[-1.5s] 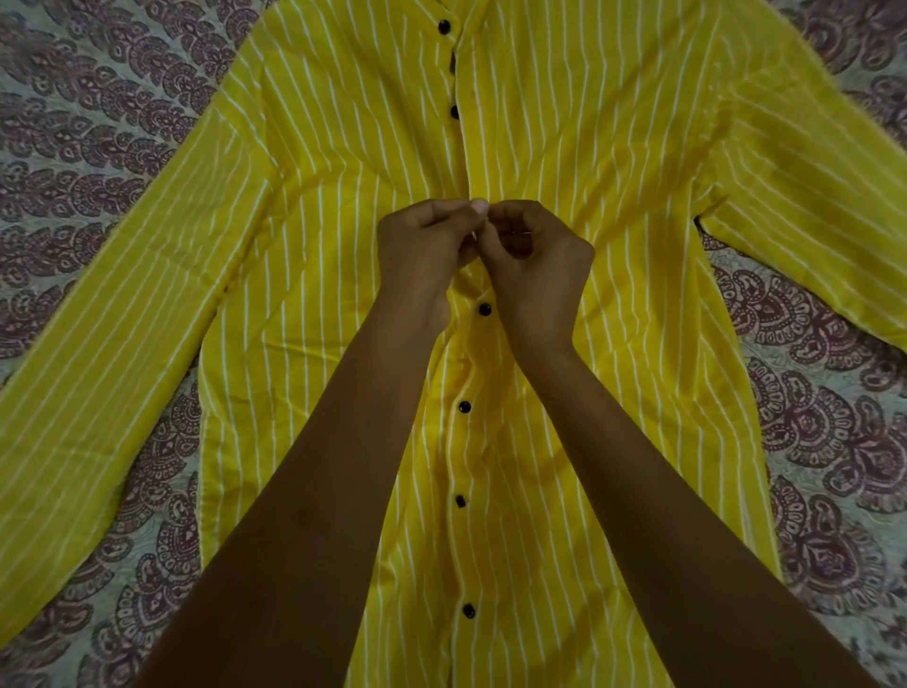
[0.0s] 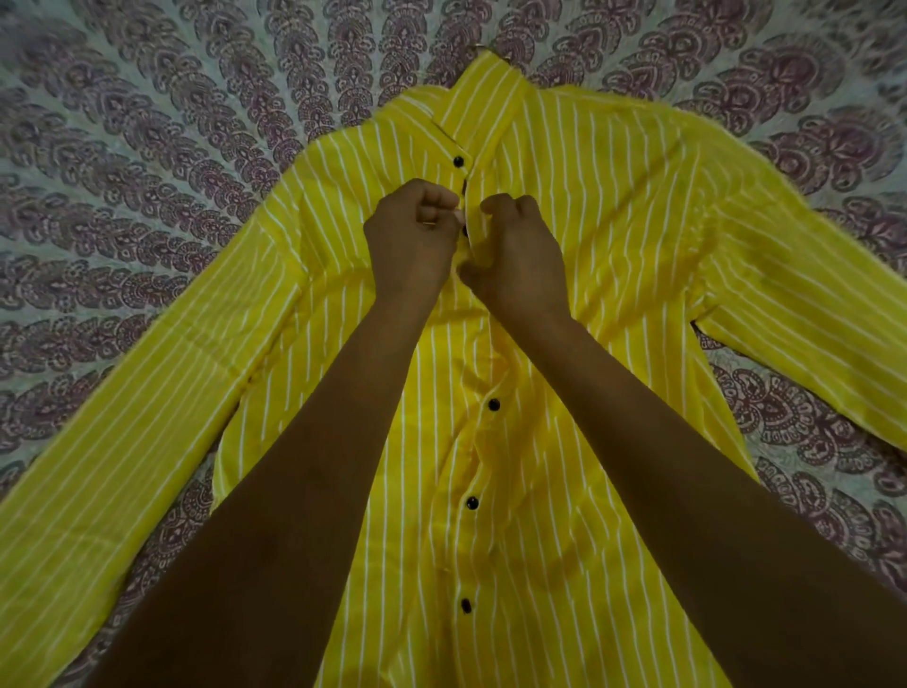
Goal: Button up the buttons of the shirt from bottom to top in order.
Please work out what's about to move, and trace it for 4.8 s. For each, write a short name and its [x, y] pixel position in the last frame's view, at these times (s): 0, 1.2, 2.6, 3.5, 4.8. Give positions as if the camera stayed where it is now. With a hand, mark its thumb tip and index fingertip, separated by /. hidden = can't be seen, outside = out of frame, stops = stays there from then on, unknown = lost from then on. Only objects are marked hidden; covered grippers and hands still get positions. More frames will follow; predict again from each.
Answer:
yellow striped shirt: [488, 426] [482, 408] [470, 414] stops
left hand: [456, 219]/[460, 210] [469, 214]/[459, 218] [489, 202]/[493, 199] [484, 204]/[490, 203] [486, 192]/[483, 197]
right hand: [467, 263]/[486, 207] [526, 218]/[506, 217] [504, 219]/[504, 210] [513, 215]/[494, 215] [494, 215]/[495, 216]

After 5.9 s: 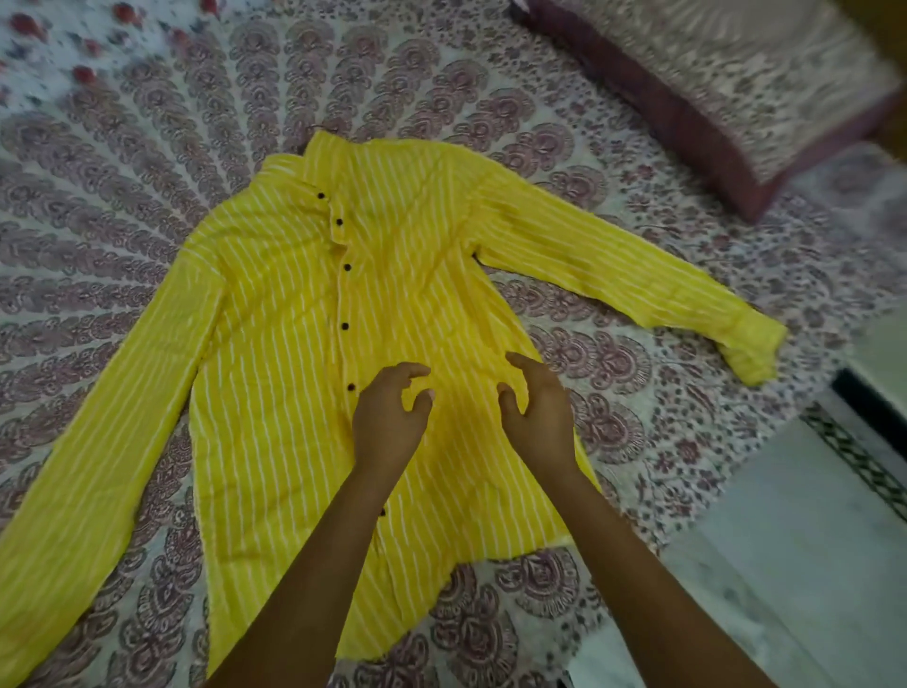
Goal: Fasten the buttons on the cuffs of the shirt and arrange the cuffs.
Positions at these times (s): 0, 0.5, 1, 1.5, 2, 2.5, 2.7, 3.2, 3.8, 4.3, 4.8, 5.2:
yellow striped shirt: [351, 348] [351, 348] [435, 367] [437, 343] [414, 343] [407, 351] [409, 351] [428, 357] [428, 359] [436, 359] [450, 361] [465, 363]
left hand: [432, 390]/[429, 369] [634, 373]/[637, 359] [742, 364]/[755, 337] [753, 310]/[725, 307] [749, 299]/[766, 299] [726, 340]/[724, 338] [727, 329]/[723, 324] [725, 356]/[735, 360] [711, 375]/[701, 370] [706, 378]/[698, 374] [706, 386]/[712, 390] [710, 380]/[717, 391]
right hand: [500, 382]/[506, 354] [683, 407]/[683, 380] [772, 385]/[775, 363] [762, 348]/[764, 341] [734, 360]/[745, 356] [730, 411]/[725, 408] [695, 421]/[696, 427] [740, 398]/[747, 395] [722, 401]/[735, 397] [731, 398]/[736, 394] [717, 394]/[738, 393] [724, 394]/[748, 388]

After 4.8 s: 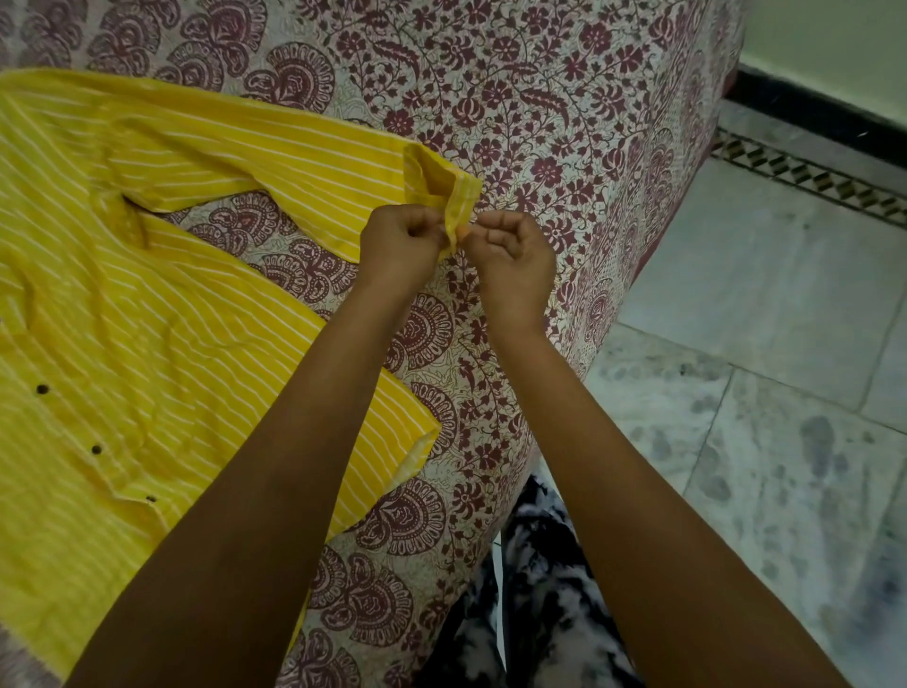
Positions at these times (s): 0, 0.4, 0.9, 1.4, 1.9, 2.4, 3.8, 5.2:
yellow striped shirt: [59, 406] [65, 402] [61, 397] [65, 390] [78, 386] [4, 426] outside outside
left hand: [449, 227]/[461, 227] [450, 217]/[455, 231] [444, 210]/[421, 225] [445, 229]/[420, 201] [492, 266]/[505, 247] [439, 369]/[440, 314] outside outside
right hand: [464, 232]/[481, 219] [462, 231]/[486, 206] [459, 233]/[463, 220] [514, 221]/[506, 228] [499, 204]/[504, 238] [522, 291]/[534, 274] outside outside

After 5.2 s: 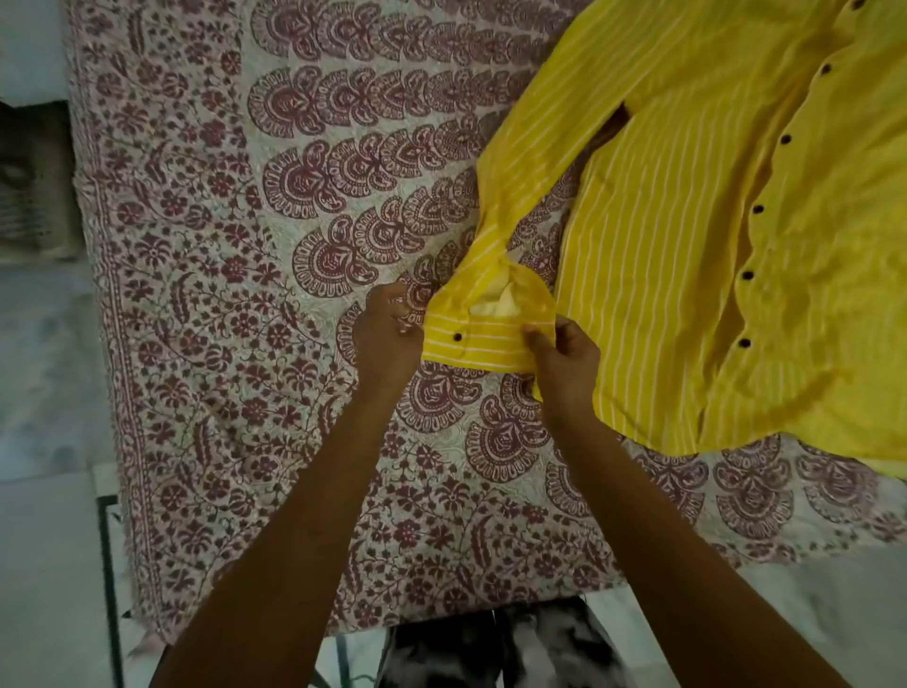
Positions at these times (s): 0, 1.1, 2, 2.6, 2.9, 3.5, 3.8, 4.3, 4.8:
yellow striped shirt: [777, 163] [756, 212] [757, 221] [756, 245] [757, 247] [758, 242] [755, 235] [727, 192] [694, 208]
left hand: [415, 332]/[409, 295] [491, 353]/[496, 347] [474, 353]/[480, 340] [494, 353]/[503, 355] [492, 344]/[495, 343] [474, 351]/[468, 334] [473, 360]/[457, 335] [417, 341]/[408, 329] [317, 332]/[319, 323]
right hand: [527, 326]/[527, 321] [509, 365]/[501, 360] [496, 361]/[491, 360] [507, 362]/[507, 356] [503, 353]/[505, 346] [510, 365]/[510, 367] [507, 377]/[490, 370] [450, 352]/[441, 351] [401, 370]/[404, 370]

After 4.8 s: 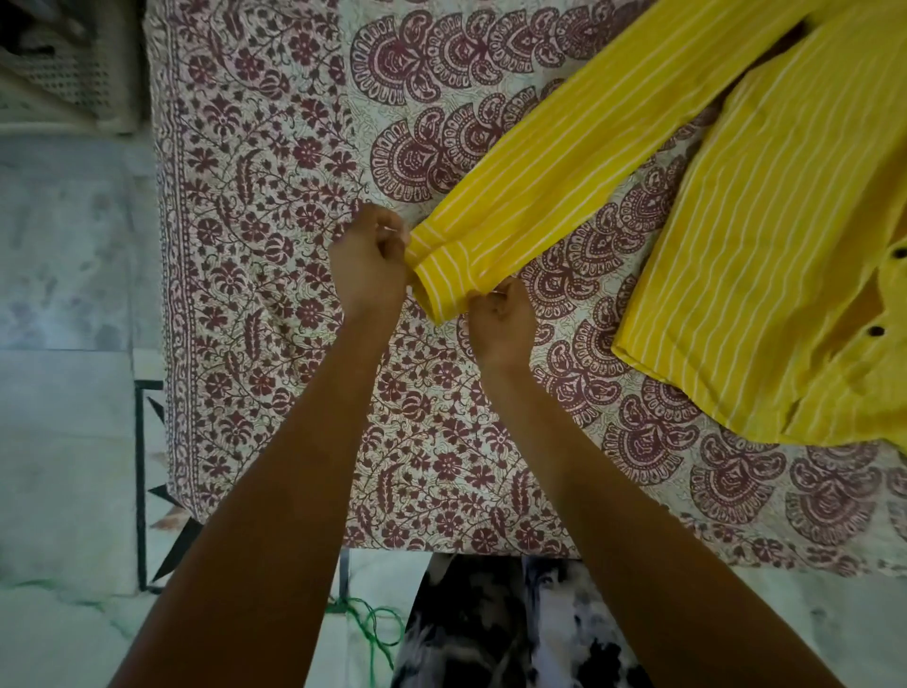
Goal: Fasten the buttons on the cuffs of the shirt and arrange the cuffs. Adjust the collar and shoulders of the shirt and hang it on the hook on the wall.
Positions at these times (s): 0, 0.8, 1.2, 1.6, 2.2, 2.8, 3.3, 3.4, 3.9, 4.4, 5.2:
yellow striped shirt: [864, 156] [867, 145] outside outside outside [853, 180] outside outside outside [899, 241] [899, 238]
left hand: [392, 233]/[396, 224] [382, 246]/[390, 232] [400, 248]/[417, 229] [620, 149]/[632, 117] outside outside outside outside outside outside outside
right hand: [474, 293]/[478, 293] [457, 295]/[471, 280] [515, 286]/[523, 287] [762, 196]/[762, 185] outside outside outside outside outside outside outside

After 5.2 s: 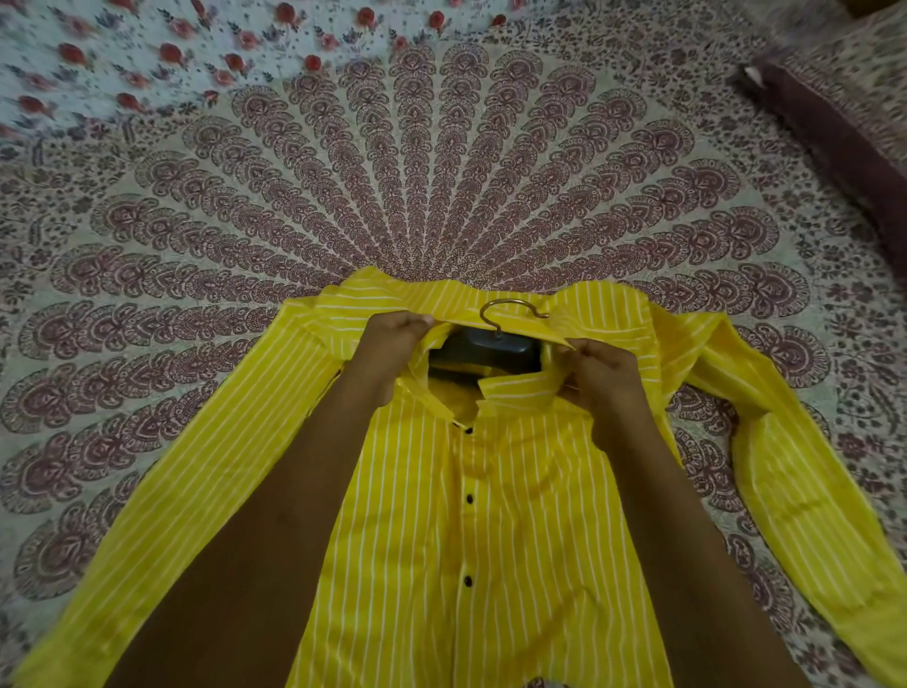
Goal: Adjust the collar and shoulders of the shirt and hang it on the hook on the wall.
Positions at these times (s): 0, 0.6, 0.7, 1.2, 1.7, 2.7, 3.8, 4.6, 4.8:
yellow striped shirt: [472, 482] [471, 479] [472, 479] [473, 482] [471, 483] [473, 483] [470, 489] [477, 527] [467, 654]
black hanger with metal hook: [486, 353] [491, 361] [491, 361] [490, 352] [493, 342] [494, 333] [492, 339] [503, 346] [502, 264]
left hand: [433, 317]/[440, 325] [436, 310]/[447, 318] [435, 306]/[438, 322] [419, 340]/[433, 322] [421, 333]/[429, 315] [426, 341]/[432, 319] [409, 410]/[406, 398] [480, 360]/[491, 309] [444, 298]/[468, 174]
right hand: [556, 344]/[547, 348] [562, 313]/[549, 339] [557, 319]/[539, 339] [565, 376]/[560, 385] [575, 397]/[574, 383] [535, 358]/[562, 313] [524, 351]/[540, 321] [555, 370]/[561, 310] [732, 396]/[672, 233]

